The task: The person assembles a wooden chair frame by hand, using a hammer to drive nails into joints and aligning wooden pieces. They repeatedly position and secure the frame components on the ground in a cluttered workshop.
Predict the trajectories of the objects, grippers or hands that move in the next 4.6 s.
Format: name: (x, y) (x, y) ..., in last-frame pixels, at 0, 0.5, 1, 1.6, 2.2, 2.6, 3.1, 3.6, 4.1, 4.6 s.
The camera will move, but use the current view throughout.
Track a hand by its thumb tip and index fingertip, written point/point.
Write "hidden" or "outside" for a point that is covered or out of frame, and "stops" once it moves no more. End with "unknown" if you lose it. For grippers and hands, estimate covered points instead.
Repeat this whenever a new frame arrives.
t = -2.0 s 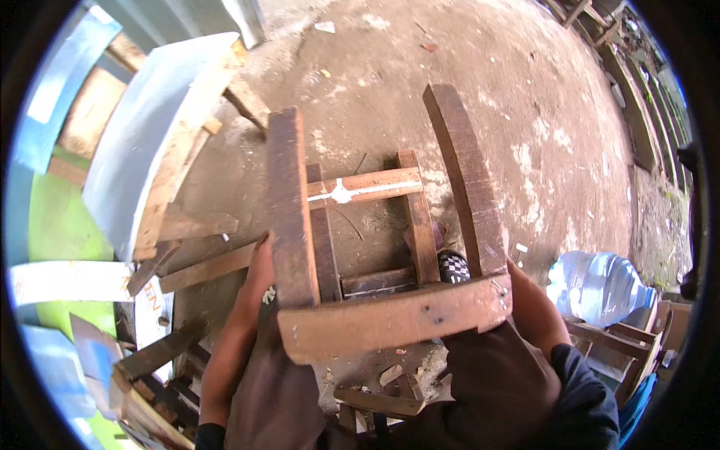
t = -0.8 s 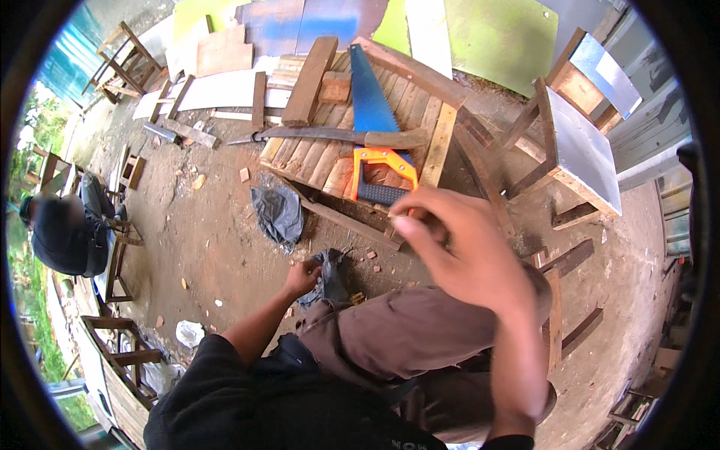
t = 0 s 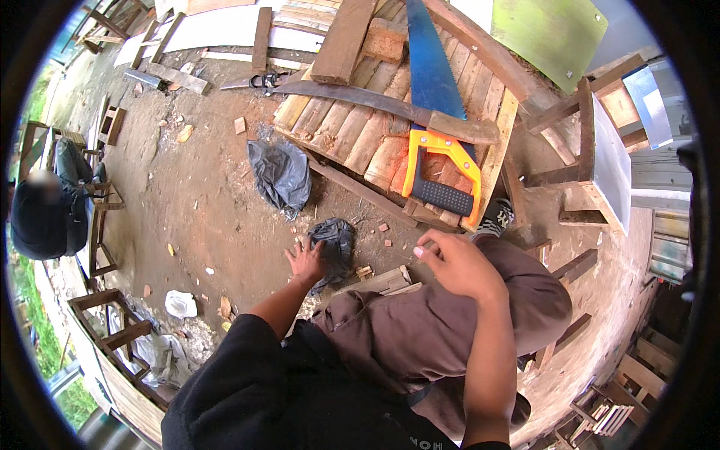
small black plastic bag of nails: (333, 247) (332, 244) (353, 218) (355, 222) (347, 237) (350, 227) (348, 224) (344, 233) stops
left hand: (324, 264)/(320, 243) (320, 254)/(310, 252) (374, 241)/(364, 217) (346, 232)/(350, 211) (341, 260)/(339, 228) (332, 241)/(315, 216) (339, 241)/(334, 230) (343, 237)/(339, 234) (336, 231)/(338, 235) (332, 229)/(333, 240)
right hand: (420, 251)/(426, 246) (424, 250)/(431, 241) (429, 251)/(437, 240) (429, 255)/(435, 247) (355, 242)/(366, 247) (373, 239)/(380, 219) (367, 240)/(378, 218) (366, 240)/(377, 221) (365, 236)/(374, 221) (363, 234)/(369, 228)

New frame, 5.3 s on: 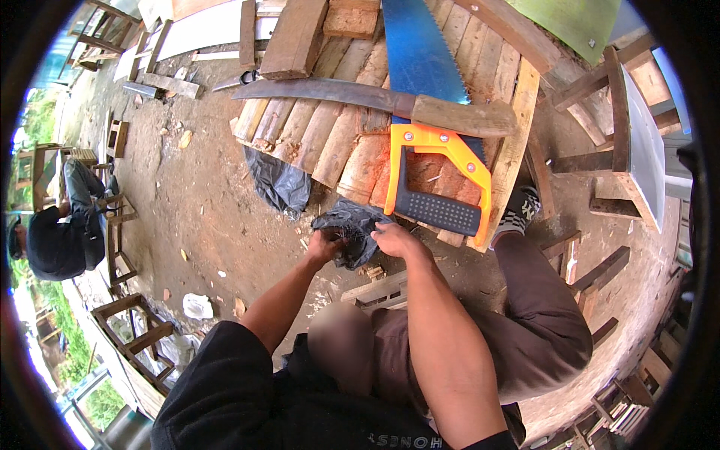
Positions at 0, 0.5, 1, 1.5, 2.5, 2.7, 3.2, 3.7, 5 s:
small black plastic bag of nails: (352, 231) (354, 228) (353, 227) (353, 220) (418, 278) (418, 278) hidden hidden hidden
right hand: (371, 231)/(379, 225) (373, 232)/(380, 226) (374, 229)/(380, 222) (367, 245)/(363, 233) (534, 435)/(537, 433) (547, 442)/(542, 441) (563, 345)/(560, 345) (570, 277)/(570, 275) (554, 314)/(551, 314)

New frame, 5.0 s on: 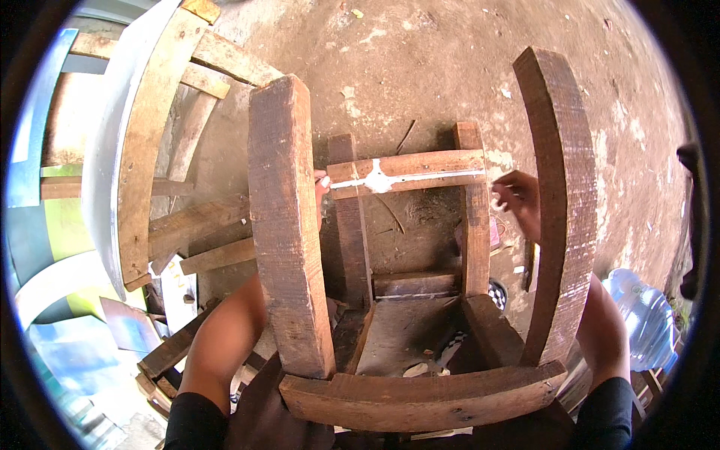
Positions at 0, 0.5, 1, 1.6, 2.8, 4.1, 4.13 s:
claw hammer with wooden handle: (529, 259) (529, 259) (529, 259) (529, 259) hidden (351, 186) (351, 185)
left hand: (320, 183)/(318, 175) (340, 177)/(337, 170) (317, 181)/(315, 177) (324, 187)/(324, 181) (327, 184)/(323, 180) (335, 192)/(325, 187) (337, 191)/(327, 185)
right hand: (494, 186)/(496, 186) (555, 216)/(553, 199) (555, 218)/(554, 205) (552, 215)/(550, 205) (533, 245)/(539, 238) (404, 205)/(366, 180) (402, 205)/(365, 178)

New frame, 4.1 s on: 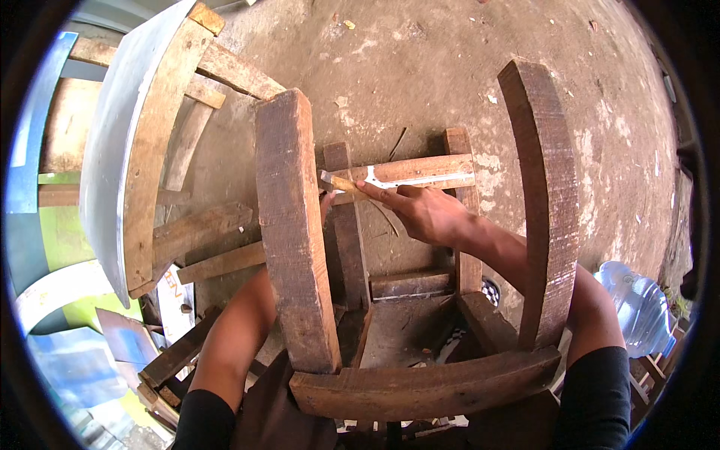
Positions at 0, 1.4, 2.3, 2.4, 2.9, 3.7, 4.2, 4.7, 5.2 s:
claw hammer with wooden handle: (353, 189) (353, 184) (361, 178) (349, 192) (350, 190) (344, 194) (342, 192) (425, 185) (490, 182)
left hand: (333, 197)/(323, 191) (333, 211)/(313, 187) (333, 216)/(312, 190) (331, 212)/(310, 189) (329, 214)/(311, 192) (323, 214)/(303, 194) (326, 217)/(301, 190) (340, 211)/(327, 170) (334, 211)/(333, 170)
right hand: (397, 208)/(361, 184) (392, 209)/(363, 179) (391, 209)/(367, 173) (393, 213)/(362, 180) (387, 211)/(357, 183) (391, 210)/(352, 187) (394, 212)/(363, 186) (518, 207)/(523, 189) (508, 238)/(510, 217)

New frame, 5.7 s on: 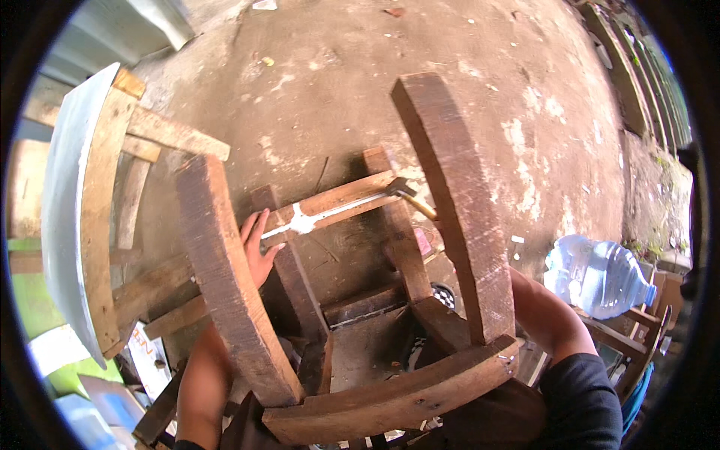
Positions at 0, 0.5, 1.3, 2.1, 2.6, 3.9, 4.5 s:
small black plastic bag of nails: hidden hidden hidden outside outside (310, 423) (311, 428)
claw hammer with wooden handle: (419, 205) (295, 242) (366, 209) (512, 418) hidden outside outside
left hand: (278, 246)/(265, 209) (268, 258)/(239, 238) (235, 270)/(220, 256) outside outside (325, 416)/(323, 414) (327, 416)/(329, 414)
right hand: (455, 239)/(455, 213) (350, 256)/(311, 234) (386, 228)/(375, 201) (586, 263)/(584, 248) unknown

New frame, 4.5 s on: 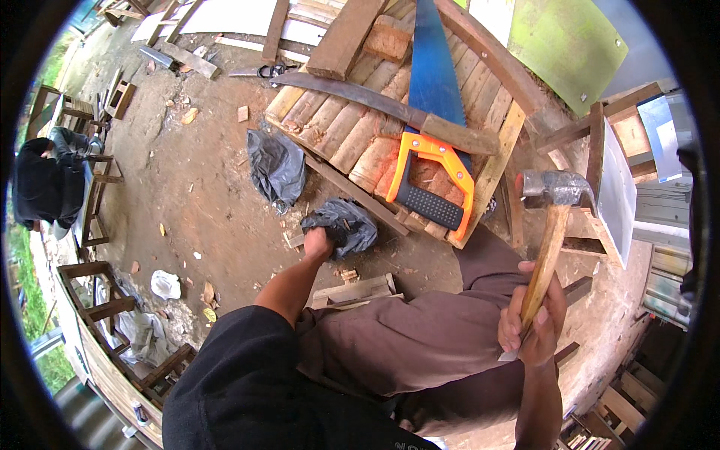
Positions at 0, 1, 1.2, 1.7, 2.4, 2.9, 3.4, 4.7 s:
claw hammer with wooden handle: (548, 250) (559, 257) (558, 252) (555, 250) (556, 256) (556, 251) (555, 248) (621, 385)
small metal nail: hidden hidden hidden (311, 237) (343, 205) (386, 150) (394, 152) (639, 331)
left hand: (328, 235)/(325, 235) (329, 232)/(323, 228) (324, 231)/(319, 223) (310, 232)/(308, 229) (348, 207)/(340, 200) (388, 158)/(382, 145) (395, 158)/(388, 148) (632, 330)/(640, 326)
right hand: (546, 305)/(522, 262) (545, 301)/(535, 258) (541, 295)/(535, 254) (535, 292)/(532, 257) (536, 296)/(534, 261) (537, 292)/(533, 257) (535, 292)/(533, 254) (605, 378)/(600, 375)

